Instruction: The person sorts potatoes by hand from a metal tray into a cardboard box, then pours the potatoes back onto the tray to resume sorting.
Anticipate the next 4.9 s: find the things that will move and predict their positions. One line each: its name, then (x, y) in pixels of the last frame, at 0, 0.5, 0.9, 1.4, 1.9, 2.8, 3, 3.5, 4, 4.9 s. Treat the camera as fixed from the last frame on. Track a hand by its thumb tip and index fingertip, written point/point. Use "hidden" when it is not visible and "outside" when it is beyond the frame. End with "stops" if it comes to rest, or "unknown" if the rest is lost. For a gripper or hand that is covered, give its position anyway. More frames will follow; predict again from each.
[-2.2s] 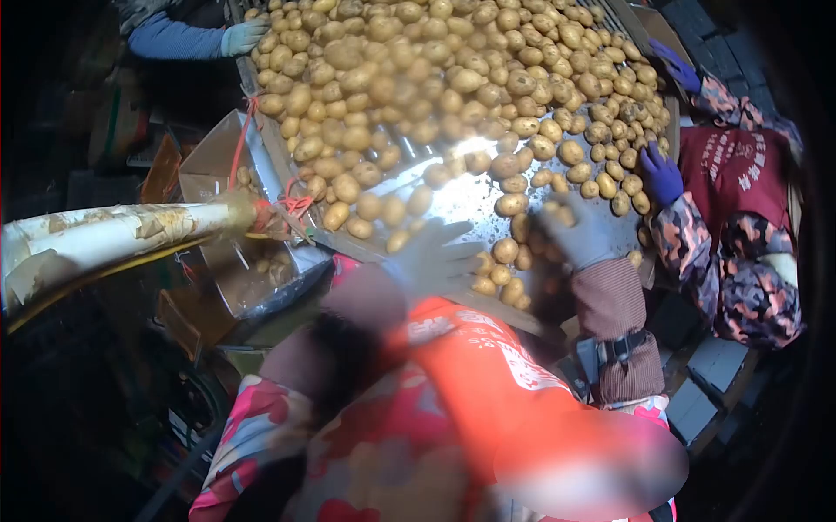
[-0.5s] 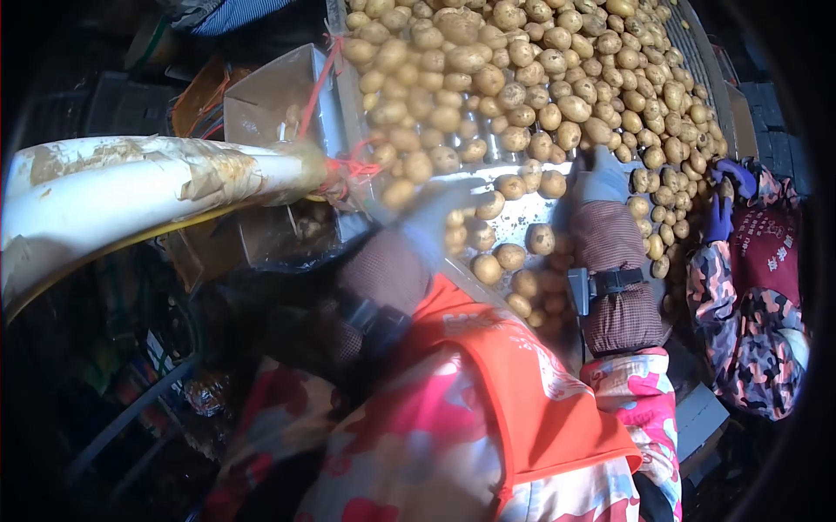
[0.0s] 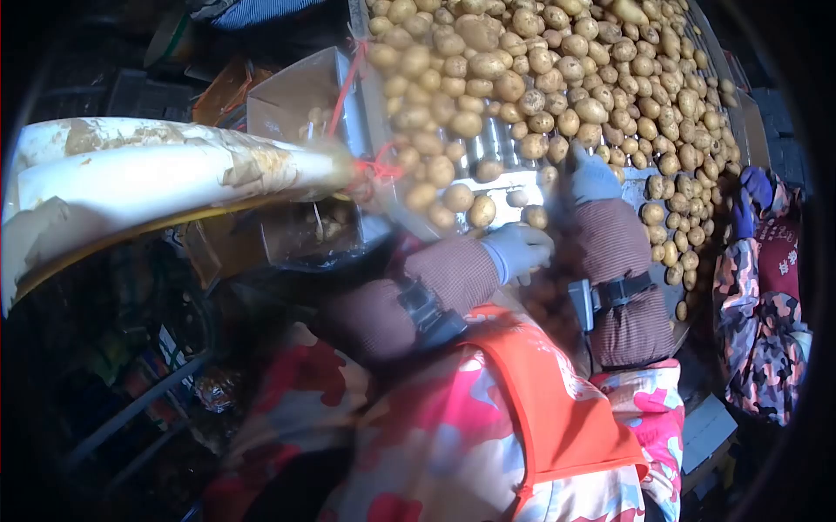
handful of small potatoes: hidden hidden hidden (544, 283) (532, 284) (497, 303) (496, 298) (463, 299) (266, 382) hidden
handful of small potatoes: hidden hidden hidden hidden hidden hidden hidden (509, 327) (249, 364) hidden
left hand: (540, 250)/(544, 242) (509, 216)/(514, 198) (544, 208)/(544, 195) (554, 301)/(565, 285) (540, 309)/(558, 297) (504, 262)/(517, 277) (497, 258)/(506, 267) (458, 258)/(479, 278) (246, 382)/(251, 375) (504, 235)/(513, 253)
right hand: (570, 166)/(574, 148) (595, 183)/(602, 164) (588, 270)/(595, 251) (632, 254)/(623, 241) (660, 233)/(666, 227) (609, 252)/(609, 238) (552, 313)/(543, 295) (506, 307)/(488, 300) (277, 357)/(278, 355) (610, 355)/(621, 342)

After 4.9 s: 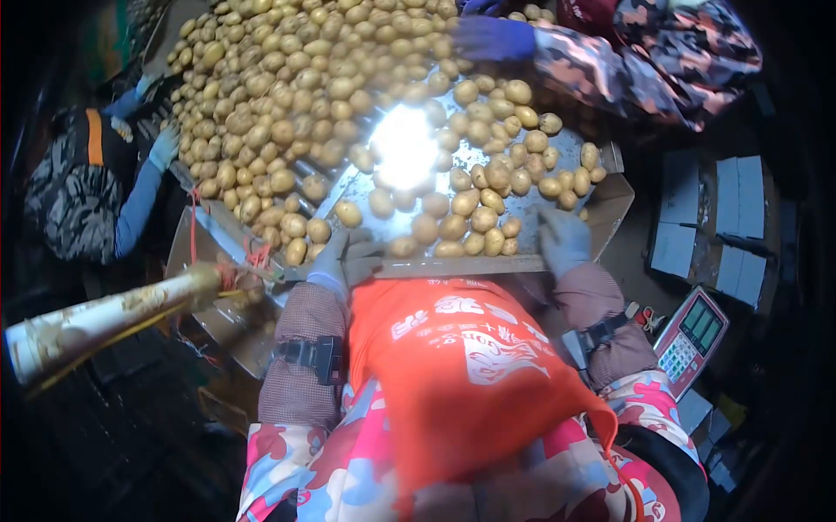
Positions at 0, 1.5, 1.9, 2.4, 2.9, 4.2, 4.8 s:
pair of yellow potatoes: hidden hidden (342, 290) (285, 315) hidden hidden hidden
left hand: (342, 227)/(369, 232) (365, 230)/(394, 234) (349, 263)/(368, 255) (266, 294)/(293, 282) (325, 269)/(327, 259) (328, 229)/(352, 229) (330, 225)/(354, 228)
right hand: (545, 226)/(541, 207) (438, 206)/(439, 188) (404, 224)/(394, 199) (401, 101)/(400, 73) (355, 201)/(345, 183) (445, 225)/(432, 194) (492, 102)/(496, 70)

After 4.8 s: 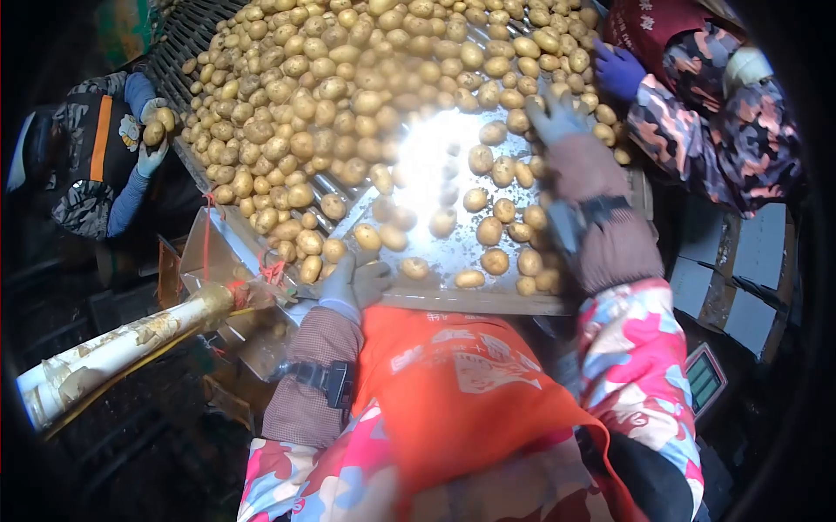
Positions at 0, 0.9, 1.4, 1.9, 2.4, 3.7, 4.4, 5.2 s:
yellow potato: hidden (574, 151) (392, 292) hidden hidden hidden hidden hidden
pair of large potatoes: hidden hidden hidden hidden hidden hidden (386, 214) (338, 317)
left hand: (349, 250)/(374, 252) (348, 252)/(374, 254) (415, 299)/(414, 270) (291, 325)/(295, 319) (275, 133)/(247, 122) (435, 194)/(442, 173) (401, 192)/(409, 182) (307, 297)/(338, 280)
right hand: (532, 135)/(540, 98) (560, 181)/(570, 159) (439, 274)/(420, 245) (349, 120)/(345, 92) (453, 220)/(430, 189) (510, 272)/(509, 239) (517, 268)/(515, 238) (515, 267)/(512, 240)

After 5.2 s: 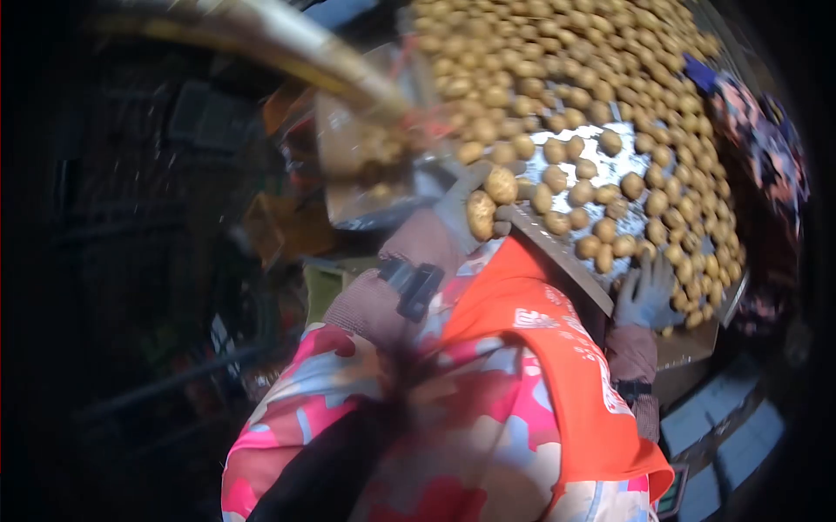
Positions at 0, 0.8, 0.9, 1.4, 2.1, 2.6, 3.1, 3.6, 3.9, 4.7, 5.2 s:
pair of large potatoes: (491, 200) (303, 218) hidden hidden hidden hidden hidden hidden hidden hidden hidden
left hand: (483, 162)/(513, 171) (308, 213)/(311, 207) (293, 209)/(295, 204) (450, 198)/(467, 208) (528, 167)/(537, 193) (611, 185)/(626, 215) (590, 172)/(599, 195) (593, 191)/(591, 210) (594, 199)/(589, 215) (564, 210)/(566, 222) (546, 153)/(549, 160)
right hand: (635, 275)/(648, 251) (625, 259)/(646, 240) (604, 241)/(624, 226) (558, 236)/(575, 209) (669, 222)/(673, 223) (616, 214)/(627, 198) (599, 237)/(602, 229) (726, 202)/(733, 186) (726, 200)/(735, 196) (573, 231)/(579, 235) (680, 294)/(692, 283)

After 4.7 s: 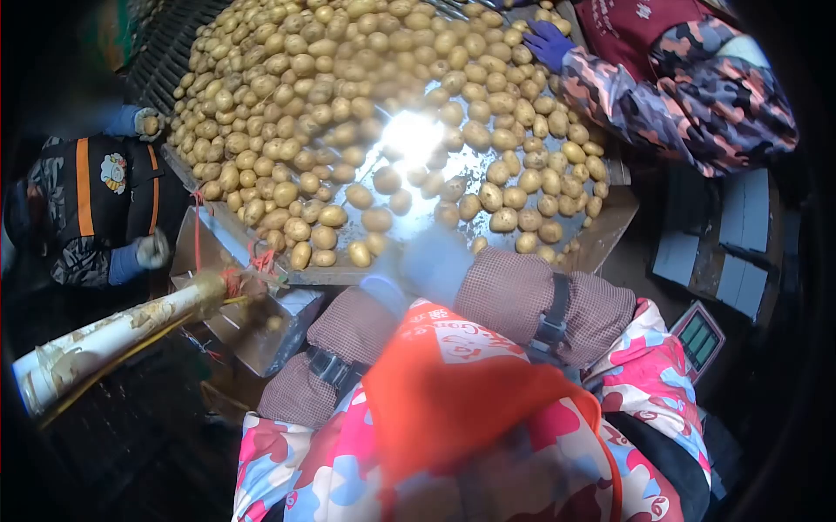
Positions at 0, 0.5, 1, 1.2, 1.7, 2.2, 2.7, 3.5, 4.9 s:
left hand: (399, 239)/(412, 243) (339, 222)/(351, 219) (330, 234)/(360, 235) (328, 233)/(359, 239) (327, 237)/(357, 240) (328, 235)/(359, 239) (327, 233)/(359, 237) (401, 237)/(421, 229) (233, 335)/(250, 323)
right hand: (409, 261)/(418, 258) (554, 211)/(557, 193) (481, 230)/(478, 204) (522, 103)/(523, 85) (508, 175)/(503, 142) (507, 112)/(524, 94) (548, 151)/(554, 129) (454, 225)/(447, 208) (548, 169)/(571, 142)

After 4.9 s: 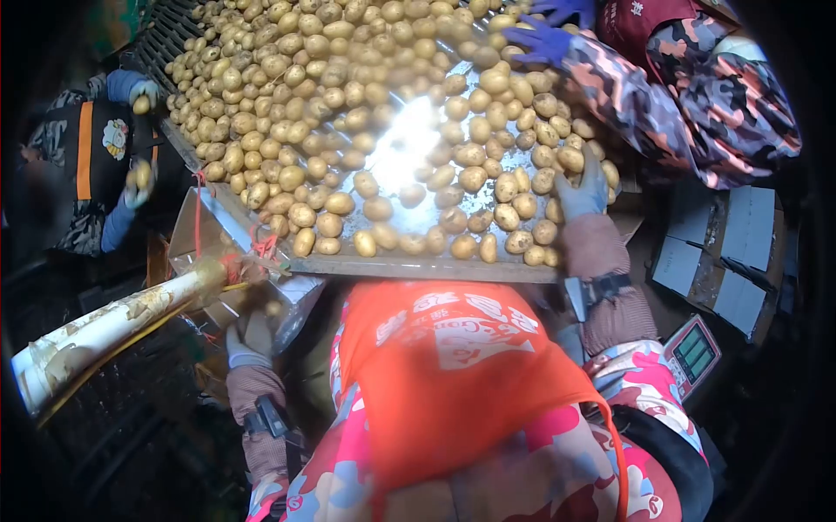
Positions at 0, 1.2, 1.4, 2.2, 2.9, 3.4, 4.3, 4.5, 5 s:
large blemished potato: hidden (437, 257) (440, 250) (434, 249) (448, 250) (400, 232) (351, 279) (333, 284) (276, 341)
left hand: (231, 320)/(248, 308) (427, 228)/(441, 233) (453, 266)/(446, 235) (417, 236)/(442, 242) (450, 246)/(455, 250) (423, 235)/(401, 204) (324, 262)/(367, 273) (310, 267)/(344, 267) (260, 334)/(269, 326)
right hand: (564, 171)/(589, 146) (444, 272)/(450, 257) (444, 261)/(445, 226) (458, 231)/(450, 211) (446, 271)/(462, 253) (491, 157)/(493, 127) (431, 225)/(419, 201) (429, 231)/(424, 208) (420, 245)/(418, 215)

